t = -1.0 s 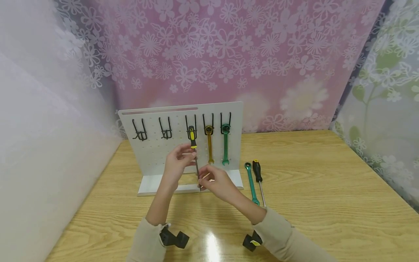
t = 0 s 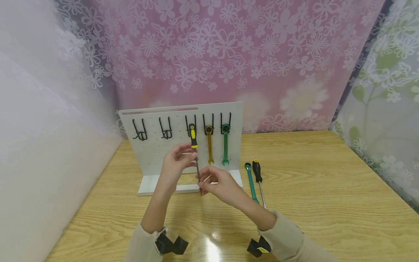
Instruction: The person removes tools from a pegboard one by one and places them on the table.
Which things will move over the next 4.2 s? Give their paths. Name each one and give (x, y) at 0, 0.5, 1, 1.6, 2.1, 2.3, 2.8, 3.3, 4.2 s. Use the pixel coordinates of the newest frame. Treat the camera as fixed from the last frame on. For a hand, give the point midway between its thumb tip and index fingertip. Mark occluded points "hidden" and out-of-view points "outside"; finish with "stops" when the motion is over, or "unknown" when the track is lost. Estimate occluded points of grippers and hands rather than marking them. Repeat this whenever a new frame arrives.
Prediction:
small yellow and black screwdriver: (196, 152) (209, 151) (234, 151) (258, 154) (269, 161) (270, 164) (271, 170) (271, 173) (269, 179)
left hand: (199, 149) (212, 148) (236, 148) (261, 152) (269, 158) (271, 162) (271, 167) (271, 171) (270, 176)
right hand: (202, 181) (215, 180) (240, 178) (265, 178) (275, 183) (276, 185) (277, 187) (277, 190) (276, 193)

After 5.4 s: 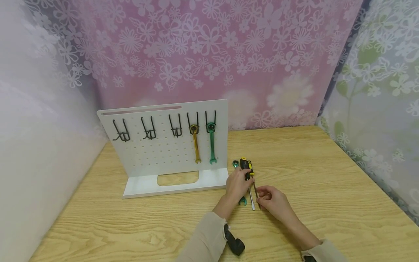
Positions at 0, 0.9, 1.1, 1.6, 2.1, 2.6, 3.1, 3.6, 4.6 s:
gold ratchet wrench: (196, 144) (196, 144) (196, 144) (196, 144) (196, 144) (196, 144) (196, 144) (196, 144) (198, 153)
left hand: (257, 174) (256, 173) (256, 173) (255, 168) (241, 158) (209, 148) (198, 144) (199, 145) (201, 152)
right hand: (260, 193) (263, 190) (263, 190) (264, 186) (253, 174) (223, 159) (203, 156) (203, 162) (206, 170)

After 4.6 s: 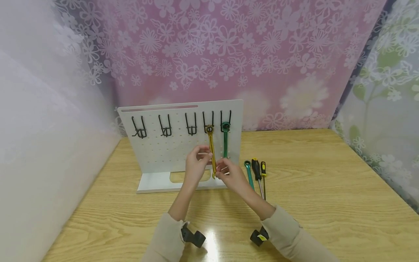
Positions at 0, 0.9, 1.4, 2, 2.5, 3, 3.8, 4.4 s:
gold ratchet wrench: (212, 151) (220, 155) (238, 155) (259, 155) (270, 161) (275, 167) (275, 175) (275, 183)
left hand: (216, 151) (225, 154) (241, 153) (261, 153) (273, 159) (278, 164) (279, 174) (278, 180)
right hand: (219, 169) (228, 174) (243, 174) (265, 171) (277, 175) (282, 179) (284, 187) (284, 190)

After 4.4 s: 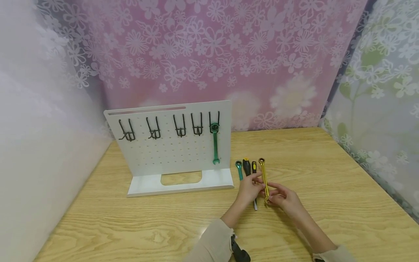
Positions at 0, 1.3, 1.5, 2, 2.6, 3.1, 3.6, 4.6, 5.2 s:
left hand: (268, 179) (270, 189) (270, 191) (271, 196) (270, 198) (269, 202) (269, 198) (225, 156) (219, 148)
right hand: (273, 189) (273, 190) (272, 193) (272, 194) (272, 197) (270, 197) (273, 193) (248, 170) (225, 159)

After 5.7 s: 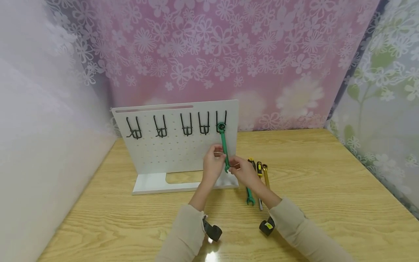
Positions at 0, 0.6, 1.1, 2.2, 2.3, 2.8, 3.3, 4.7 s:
green ratchet wrench: (225, 148) (227, 149) (230, 153) (268, 156) (271, 157) (284, 162) (280, 172) (280, 184)
left hand: (229, 151) (231, 153) (234, 156) (271, 160) (274, 161) (286, 164) (285, 180) (286, 192)
right hand: (232, 165) (235, 169) (238, 172) (275, 173) (279, 174) (290, 178) (288, 185) (290, 193)

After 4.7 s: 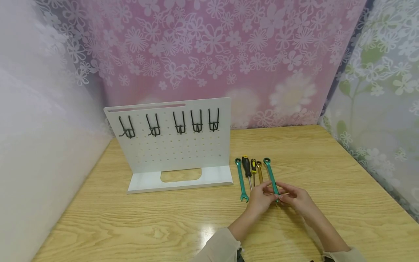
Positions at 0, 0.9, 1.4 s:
left hand: (279, 187) (283, 199) (281, 202)

